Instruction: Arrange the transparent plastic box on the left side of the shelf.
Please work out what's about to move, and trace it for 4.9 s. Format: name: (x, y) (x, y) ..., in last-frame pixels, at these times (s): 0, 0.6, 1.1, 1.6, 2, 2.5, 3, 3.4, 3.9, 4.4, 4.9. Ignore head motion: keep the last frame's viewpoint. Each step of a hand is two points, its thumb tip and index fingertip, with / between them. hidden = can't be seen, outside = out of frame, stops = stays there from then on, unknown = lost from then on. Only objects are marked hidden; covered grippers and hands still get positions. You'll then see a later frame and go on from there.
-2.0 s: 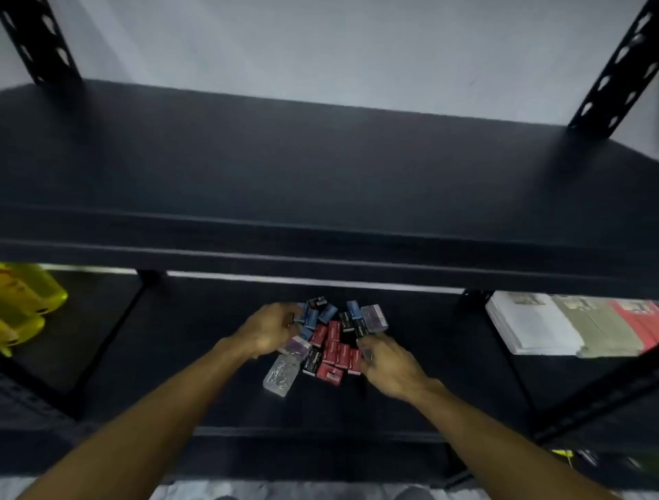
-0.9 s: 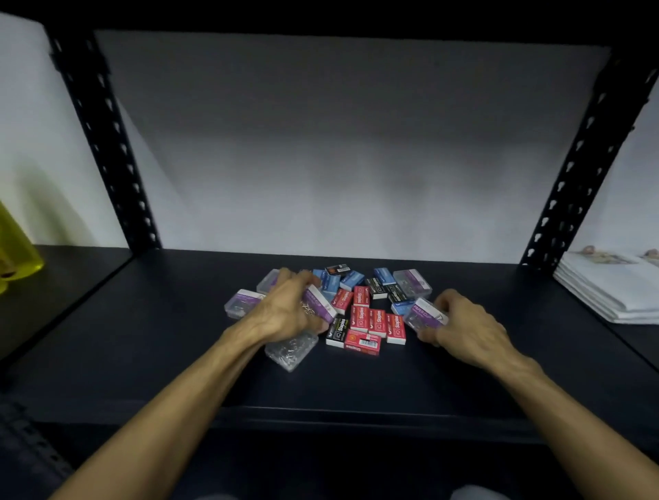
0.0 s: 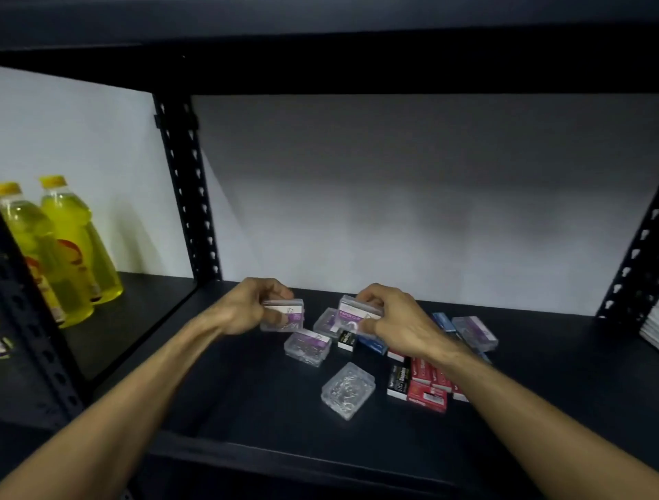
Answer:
clear plastic box with purple label: (283, 314) (251, 316) (252, 312) stops
clear plastic box with purple label: (357, 315) (297, 307) stops
clear plastic box with purple label: (308, 346) (308, 346) (308, 346) (308, 346) (307, 345) (299, 358) (251, 345) (235, 334) stops
clear plastic box with purple label: (327, 322) (327, 322) (327, 322) (327, 322) (329, 323) (328, 331) (299, 344) (281, 341) stops
clear plastic box with purple label: (348, 390) (348, 390) (348, 390) (348, 390) (348, 390) (348, 390) (348, 390) (348, 390) (348, 390) (348, 390) (391, 343)
left hand: (283, 321)/(290, 301) (249, 323)/(258, 306) (252, 317)/(261, 298) (292, 322)/(295, 307) (310, 356)/(308, 323) (308, 375)/(306, 334) (247, 357)/(258, 333) (225, 342)/(241, 319) (238, 326)/(241, 298) (365, 368)/(360, 343) (410, 353)/(395, 344)
right hand: (359, 325)/(355, 301) (302, 313)/(297, 294) (297, 318)/(295, 298) (342, 312)/(333, 295) (325, 325)/(342, 321) (330, 340)/(333, 312) (304, 343)/(295, 321) (288, 341)/(276, 324) (291, 336)/(286, 313) (384, 318)/(381, 306) (473, 321)/(491, 324)

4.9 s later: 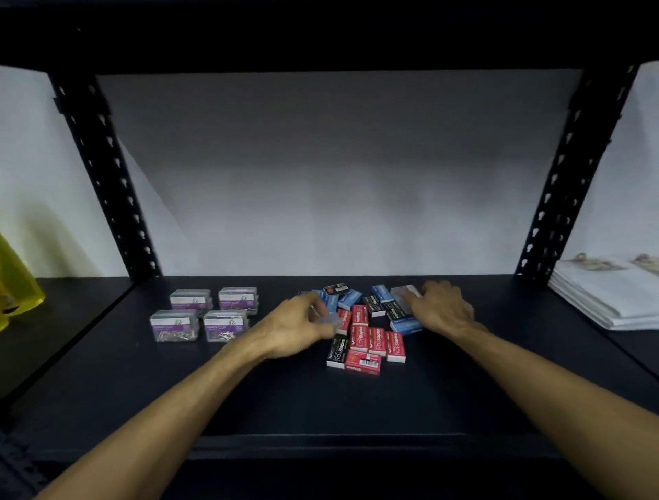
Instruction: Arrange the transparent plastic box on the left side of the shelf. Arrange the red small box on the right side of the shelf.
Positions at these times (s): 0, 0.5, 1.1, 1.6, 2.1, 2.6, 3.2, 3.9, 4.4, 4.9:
clear plastic box with purple label: (325, 318) (335, 318) (285, 330) (184, 355) (161, 361) (155, 360) stops
clear plastic box with purple label: (406, 297) (406, 292) (345, 303) (260, 348) (222, 357) (217, 356) (210, 357) stops
small red staple box: (359, 338) (359, 338) (359, 338) (359, 338) (359, 338) (359, 338) (360, 339) (361, 339) (373, 336) (392, 318)
small red staple box: (378, 341) (378, 341) (378, 341) (378, 341) (378, 341) (378, 341) (377, 341) (376, 340) (390, 340) (439, 315)
left hand: (341, 324)/(330, 317) (338, 310)/(342, 305) (282, 339)/(289, 317) (174, 367)/(191, 340) (144, 374)/(164, 351) (153, 362)/(168, 326) (228, 296)/(229, 281) (364, 338)/(357, 337) (371, 346)/(374, 322) (381, 322)/(392, 312)
right hand: (404, 289)/(423, 290) (407, 306)/(420, 290) (349, 311)/(347, 291) (269, 363)/(261, 339) (225, 372)/(224, 342) (224, 370)/(223, 338) (304, 336)/(303, 315) (379, 343)/(373, 317) (384, 359)/(376, 329) (446, 318)/(441, 307)

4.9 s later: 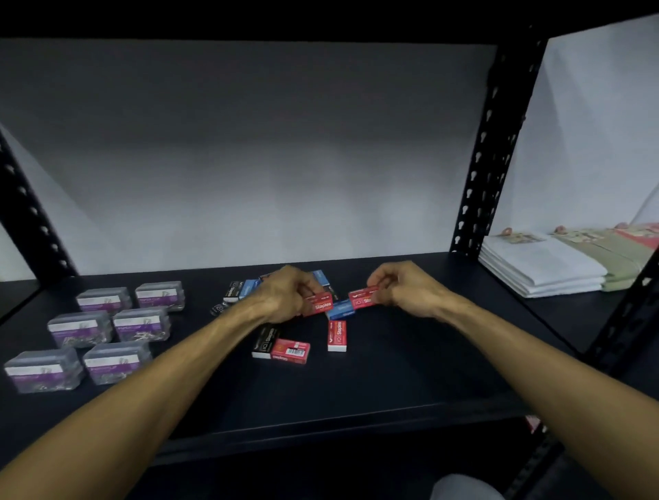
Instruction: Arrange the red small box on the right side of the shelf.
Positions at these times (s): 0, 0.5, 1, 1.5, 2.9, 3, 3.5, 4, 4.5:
small red staple box: (319, 303) (401, 294) stops
small red staple box: (364, 297) (436, 289) (434, 289) hidden (437, 290) stops
small red staple box: (292, 303) (292, 303) (292, 303) hidden (297, 311) (299, 311) (330, 317) (393, 318) (405, 309)
small red staple box: (337, 335) (337, 335) (337, 335) (337, 335) (340, 332) (344, 331) (367, 334) (463, 314) (451, 307)
left hand: (310, 309)/(321, 298) (398, 297)/(403, 288) (397, 296)/(404, 283) (348, 278)/(348, 269) (297, 324)/(305, 295) (300, 324)/(316, 296) (339, 321)/(344, 305) (394, 321)/(397, 309) (402, 310)/(405, 296)
right hand: (373, 299)/(369, 289) (443, 294)/(441, 284) (441, 291)/(437, 280) (411, 281)/(409, 264) (337, 337)/(329, 317) (344, 334)/(335, 317) (373, 335)/(366, 326) (468, 319)/(465, 312) (455, 309)/(449, 300)

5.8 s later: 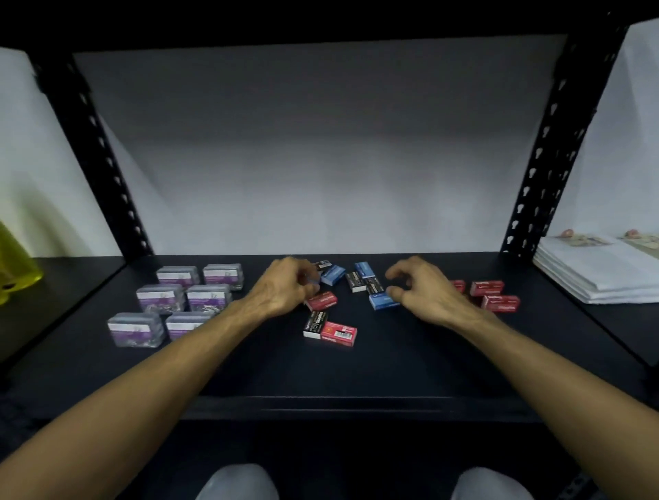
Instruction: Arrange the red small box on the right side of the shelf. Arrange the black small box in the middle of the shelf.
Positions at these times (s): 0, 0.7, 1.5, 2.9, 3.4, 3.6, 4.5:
small red staple box: (321, 301) (324, 301) (322, 304) (461, 323) (457, 327) stops
small red staple box: (339, 333) (337, 333) (353, 320) (523, 324) (523, 324) (521, 317) (521, 317)
left hand: (318, 286)/(318, 281) (329, 302)/(320, 297) (317, 306)/(327, 298) (461, 327)/(465, 314) (466, 309)/(455, 294) (419, 289)/(413, 283) (357, 283)/(358, 269)
right hand: (386, 289)/(386, 278) (333, 349)/(330, 325) (361, 327)/(347, 310) (526, 329)/(514, 320) (524, 326)/(513, 301) (509, 303)/(504, 278) (375, 281)/(381, 280)

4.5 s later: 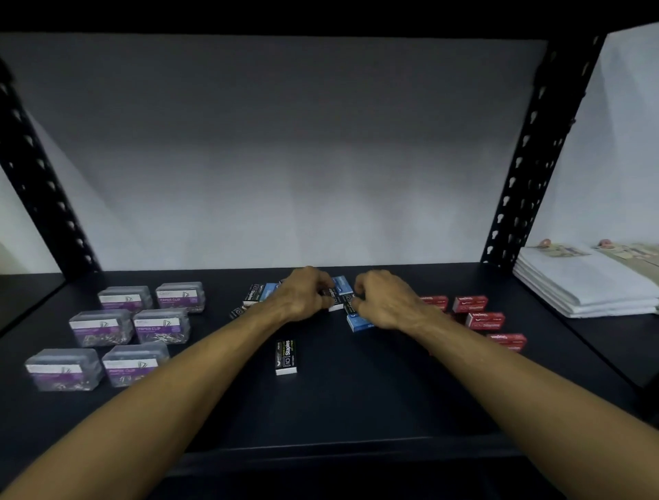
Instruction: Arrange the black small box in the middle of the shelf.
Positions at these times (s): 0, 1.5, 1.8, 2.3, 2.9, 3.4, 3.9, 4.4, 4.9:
small black staple box: (333, 299) (319, 309) (320, 311) (324, 307) (326, 307) (331, 306) stops
small black staple box: (350, 304) (356, 315) (358, 312) (362, 307) (367, 296) (362, 304) stops
small black staple box: (238, 312) (238, 312) (238, 312) (238, 312) (238, 312) (238, 312) (238, 312) (238, 312) (249, 321)
left hand: (333, 300)/(334, 284) (316, 313)/(330, 295) (313, 313)/(326, 302) (317, 310)/(330, 299) (319, 309)/(332, 303) (324, 311)/(336, 304) (328, 308)/(339, 299) (303, 291)/(305, 283) (248, 318)/(253, 305)
right hand: (353, 299)/(359, 297) (364, 315)/(351, 304) (337, 310)/(358, 311) (359, 313)/(367, 304) (366, 309)/(362, 304) (373, 307)/(360, 301) (379, 303)/(361, 298) (359, 291)/(348, 277) (285, 328)/(294, 326)

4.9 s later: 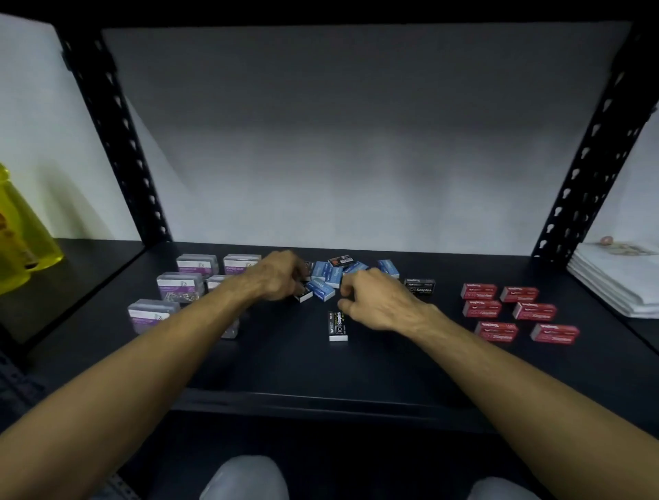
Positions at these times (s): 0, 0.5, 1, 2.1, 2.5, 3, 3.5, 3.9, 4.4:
small black staple box: (303, 293) (306, 301) (303, 315) (379, 294) (389, 299) (388, 298) (383, 299) stops
small black staple box: (338, 326) (338, 321) (338, 326) (418, 289) (418, 301) stops
left hand: (303, 290)/(307, 279) (311, 304)/(308, 289) (305, 322)/(308, 308) (374, 296)/(380, 288) (384, 299)/(389, 292) (382, 299)/(387, 289) (320, 262)/(326, 262) (311, 265)/(305, 265) (311, 273)/(309, 260)
right hand: (339, 300)/(347, 299) (338, 332)/(335, 310) (343, 334)/(326, 319) (443, 289)/(425, 287) (436, 296)/(421, 297) (432, 299)/(417, 293) (401, 272)/(392, 262) (356, 255)/(341, 247) (347, 266)/(334, 255)

